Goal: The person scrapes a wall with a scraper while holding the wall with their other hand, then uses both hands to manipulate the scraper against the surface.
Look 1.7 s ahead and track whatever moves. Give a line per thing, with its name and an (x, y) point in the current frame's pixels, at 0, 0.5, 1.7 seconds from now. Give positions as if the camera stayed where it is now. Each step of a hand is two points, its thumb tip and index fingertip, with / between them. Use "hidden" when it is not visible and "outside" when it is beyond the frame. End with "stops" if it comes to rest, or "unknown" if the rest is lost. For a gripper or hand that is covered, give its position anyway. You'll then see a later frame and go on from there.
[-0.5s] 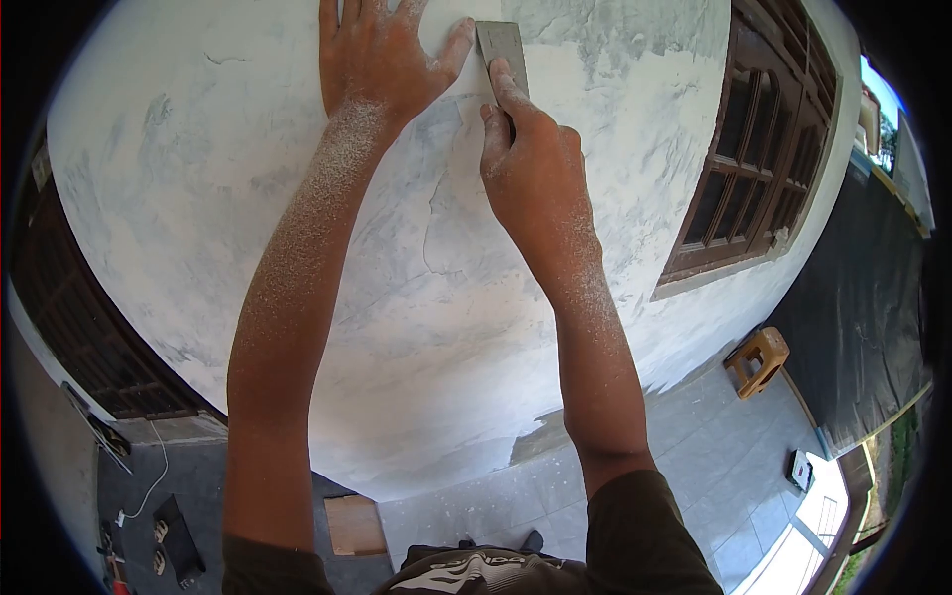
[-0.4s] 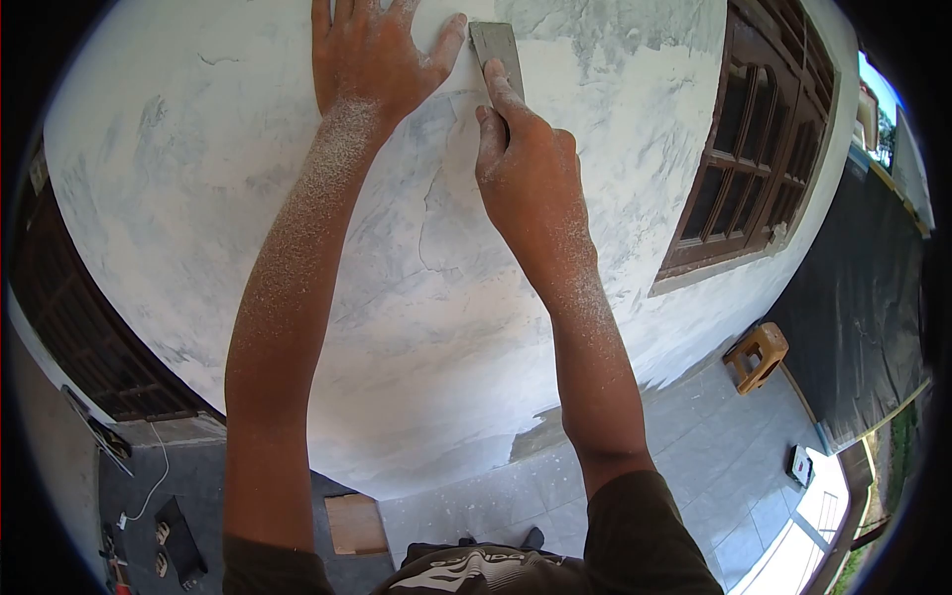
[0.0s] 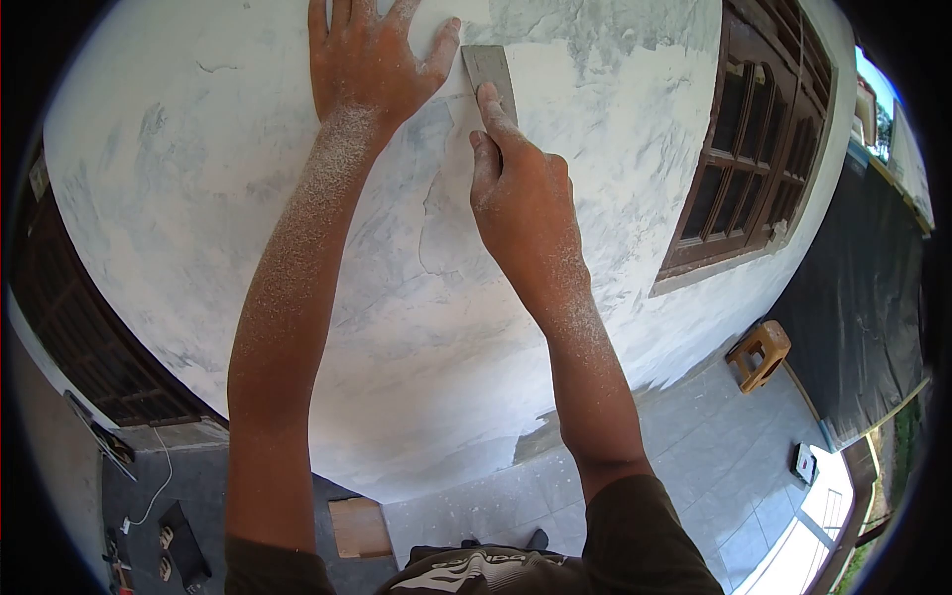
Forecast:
metal scraper: (492, 91) (491, 65) (492, 72)
right hand: (482, 143)/(490, 106) (482, 119)/(489, 83) (480, 122)/(488, 84)

